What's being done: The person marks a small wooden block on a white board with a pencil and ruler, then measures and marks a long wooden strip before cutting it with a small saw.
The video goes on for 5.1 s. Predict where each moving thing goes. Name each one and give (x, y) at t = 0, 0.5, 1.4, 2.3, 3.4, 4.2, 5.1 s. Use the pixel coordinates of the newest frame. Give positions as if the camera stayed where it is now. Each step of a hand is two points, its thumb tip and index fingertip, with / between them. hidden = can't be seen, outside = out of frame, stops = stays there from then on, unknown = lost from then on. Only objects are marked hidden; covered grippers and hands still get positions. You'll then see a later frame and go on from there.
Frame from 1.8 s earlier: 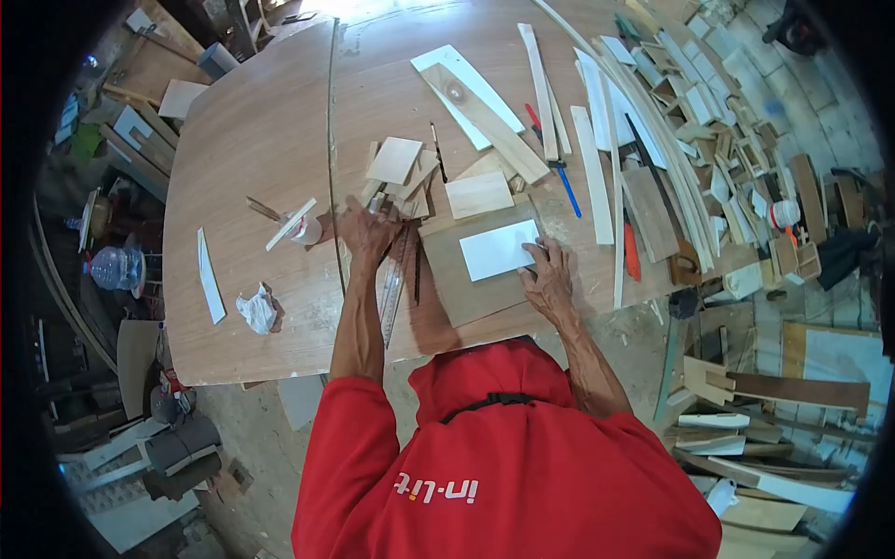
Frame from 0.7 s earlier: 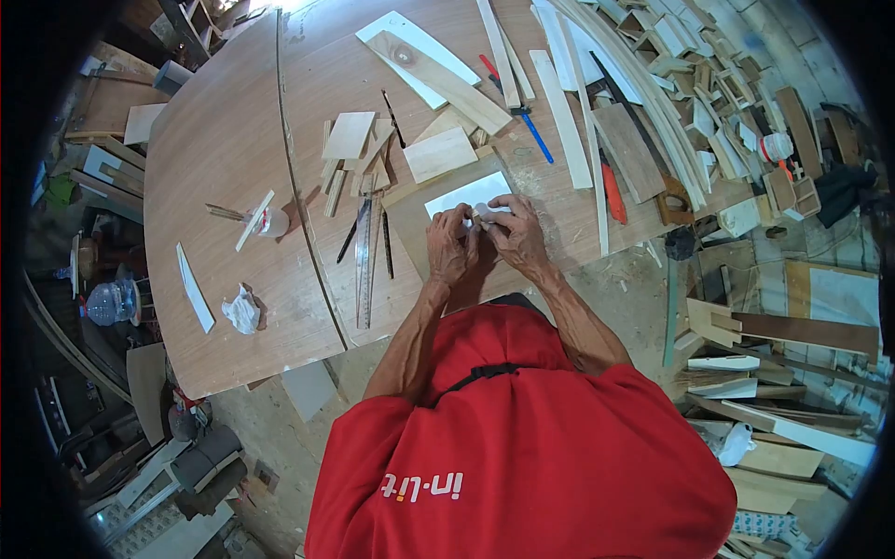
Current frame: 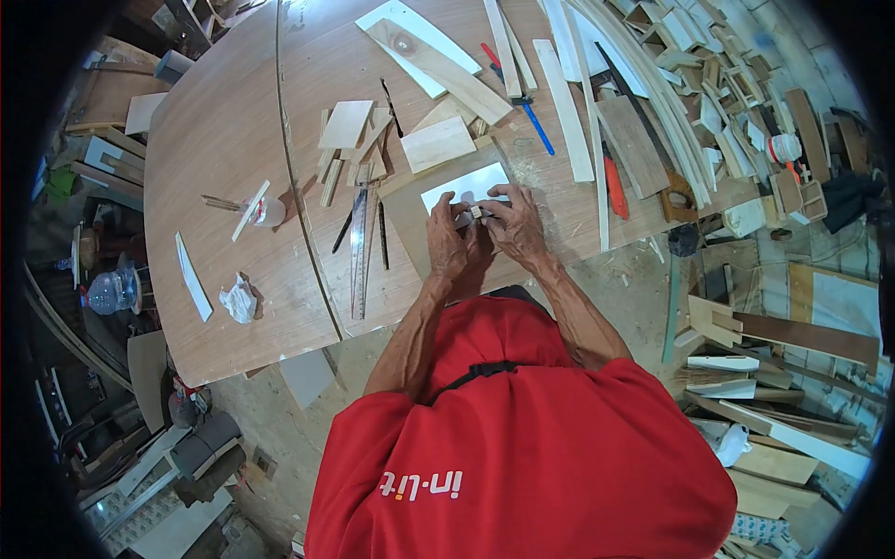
small wooden block: (475, 212) (476, 212) (479, 211) (480, 213) (484, 209) (532, 198) (563, 214)
short dark pencil: (491, 217) (489, 216) (496, 219) hidden hidden hidden (570, 228)
left hand: (474, 224)/(451, 192) (474, 223)/(451, 192) (475, 225)/(451, 191) (452, 234)/(431, 198) (444, 236)/(419, 202) (450, 232)/(427, 183) (439, 243)/(395, 213)
right hand: (488, 221)/(481, 205) (491, 221)/(483, 206) (493, 220)/(486, 204) (491, 225)/(481, 195) (504, 210)/(501, 178) (523, 204)/(531, 188) (554, 217)/(557, 209)

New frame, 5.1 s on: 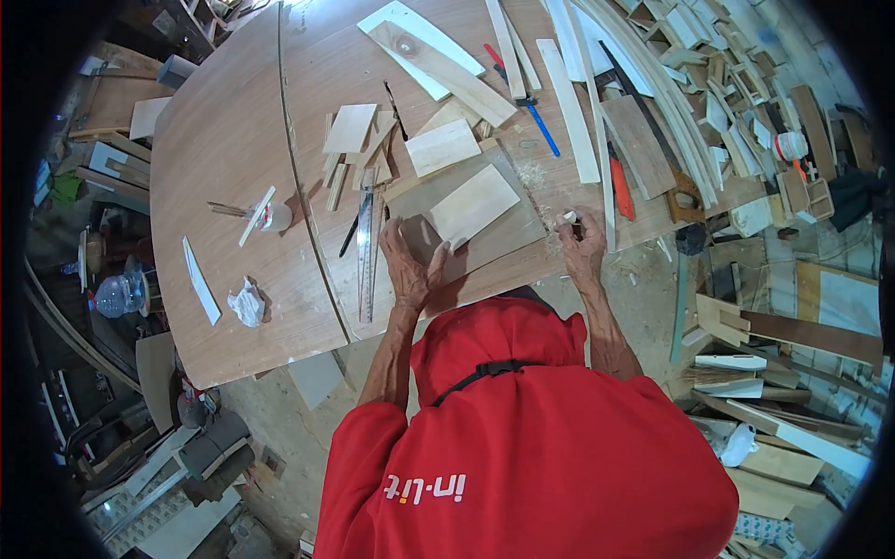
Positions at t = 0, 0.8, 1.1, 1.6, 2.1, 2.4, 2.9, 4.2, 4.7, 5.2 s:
small white rectangular board: (474, 207) (474, 202) (459, 185) (472, 210) stops
small wooden block: (569, 217) (558, 227) (553, 226) (514, 211) (491, 230) (486, 223) stops
short dark pencil: (576, 231) (566, 240) (562, 239) (530, 221) (506, 223) (520, 221) stops
left hand: (445, 247)/(401, 218) (462, 238)/(440, 199) (430, 202)/(432, 194) (439, 214)/(439, 194) (485, 238)/(479, 203) (493, 229)/(487, 211) stops
right hand: (560, 220)/(563, 211) (548, 233)/(552, 223) (543, 231)/(547, 221) (510, 221)/(514, 202) (501, 231)/(499, 205) (514, 225)/(511, 207) stops

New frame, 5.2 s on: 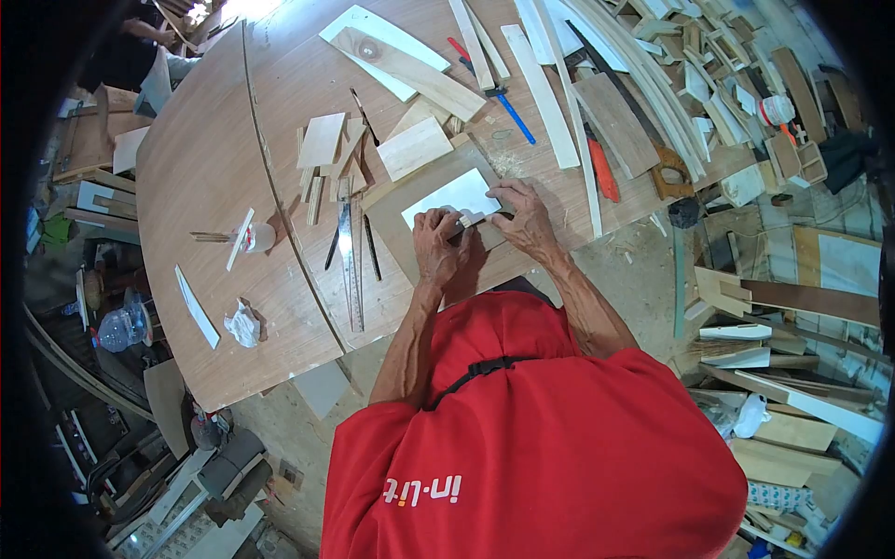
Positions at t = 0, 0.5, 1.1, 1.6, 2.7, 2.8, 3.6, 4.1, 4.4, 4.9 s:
small wooden block: (344, 189) (344, 189) (344, 189) (344, 189) (350, 201) (366, 197) (443, 187) stops
short dark pencil: (503, 214) (504, 214) (503, 213) (503, 214) (504, 214) (504, 215) (504, 213) (502, 218) (494, 219) (481, 220)
left hand: (469, 231)/(462, 213) (470, 230)/(460, 214) (455, 239)/(441, 198) (321, 202)/(314, 197) (350, 210)/(351, 191) (372, 207)/(371, 192) (440, 206)/(440, 182) (443, 206)/(431, 169) (439, 208)/(422, 166) (440, 204)/(415, 167)
right hand: (493, 217)/(491, 196) (493, 217)/(491, 196) (494, 217)/(491, 195) (492, 218)/(491, 195) (492, 218)/(490, 195) (492, 218)/(490, 196) (492, 218)/(491, 197) (492, 222)/(490, 198) (491, 226)/(485, 202) (476, 227)/(469, 211)

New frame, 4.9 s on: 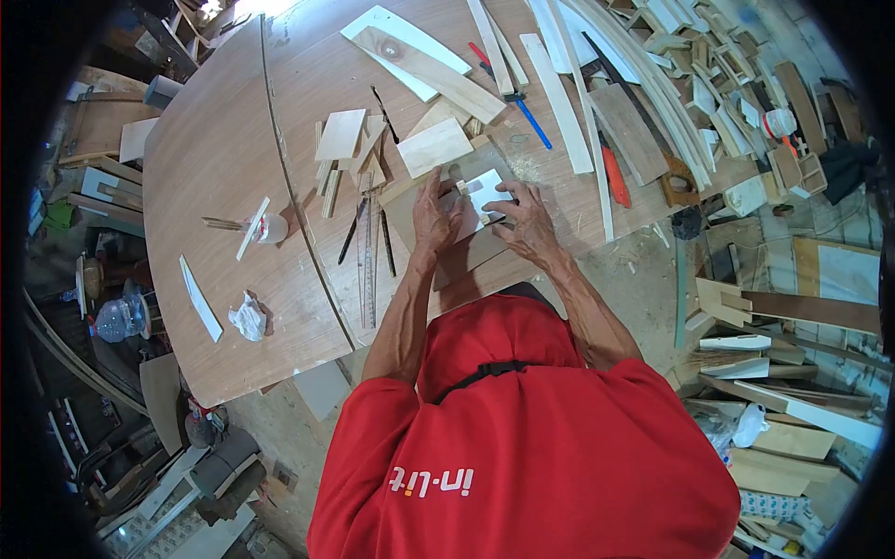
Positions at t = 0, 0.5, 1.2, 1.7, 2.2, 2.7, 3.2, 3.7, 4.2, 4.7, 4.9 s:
short dark pencil: (499, 219) (498, 220) (499, 218) (513, 213) (527, 207) (538, 205) (533, 211) (530, 217) (514, 229) (528, 217) (528, 218)
left hand: (458, 203)/(436, 165) (459, 201)/(437, 168) (460, 204)/(440, 165) (425, 233)/(403, 196) (453, 237)/(431, 198) (466, 244)/(440, 199) (474, 236)/(445, 186) (467, 245)/(433, 203) (469, 246)/(421, 205) (455, 248)/(412, 206) (452, 249)/(410, 207)
right hand: (494, 226)/(488, 210) (492, 227)/(488, 213) (494, 227)/(489, 212) (499, 227)/(493, 205) (521, 206)/(517, 189) (533, 204)/(527, 191) (526, 210)/(524, 197) (523, 213)/(522, 193) (510, 231)/(503, 201) (522, 217)/(523, 188) (521, 218)/(523, 187)

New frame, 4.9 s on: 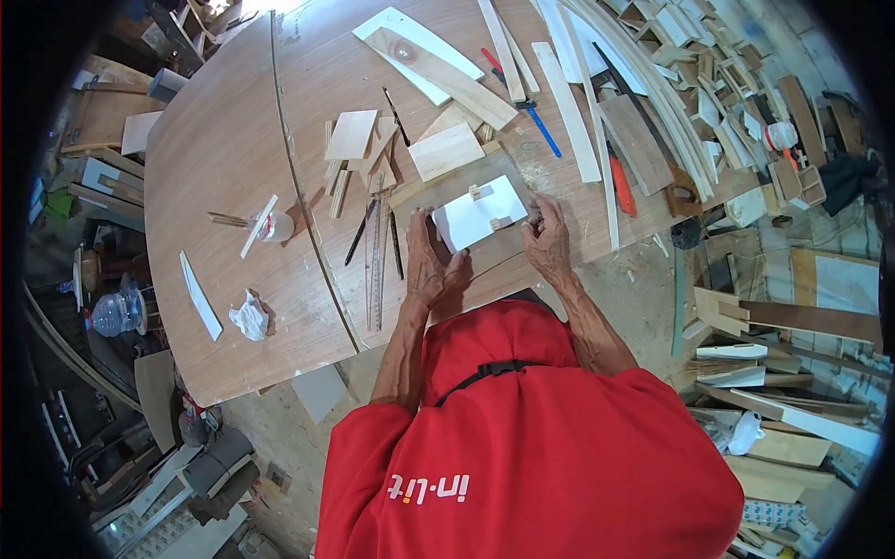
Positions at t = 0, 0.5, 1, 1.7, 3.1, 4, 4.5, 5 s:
small wooden block: (474, 190) (474, 190) (474, 190) (474, 190) (471, 183) (561, 145) stops
metal ruler: (375, 266) (375, 266) (375, 266) (375, 266) (414, 243) (469, 245) (464, 240) (464, 236)
left hand: (461, 253)/(421, 210) (459, 253)/(425, 210) (461, 252)/(424, 210) (461, 246)/(429, 207) (409, 292)/(390, 281) (445, 275)/(441, 253) (436, 269)/(434, 248) (435, 264)/(433, 242)
right hand: (531, 225)/(533, 194) (532, 224)/(535, 194) (531, 225)/(533, 197) (532, 219)/(530, 196) (474, 199)/(475, 177) (528, 214)/(525, 197) stops

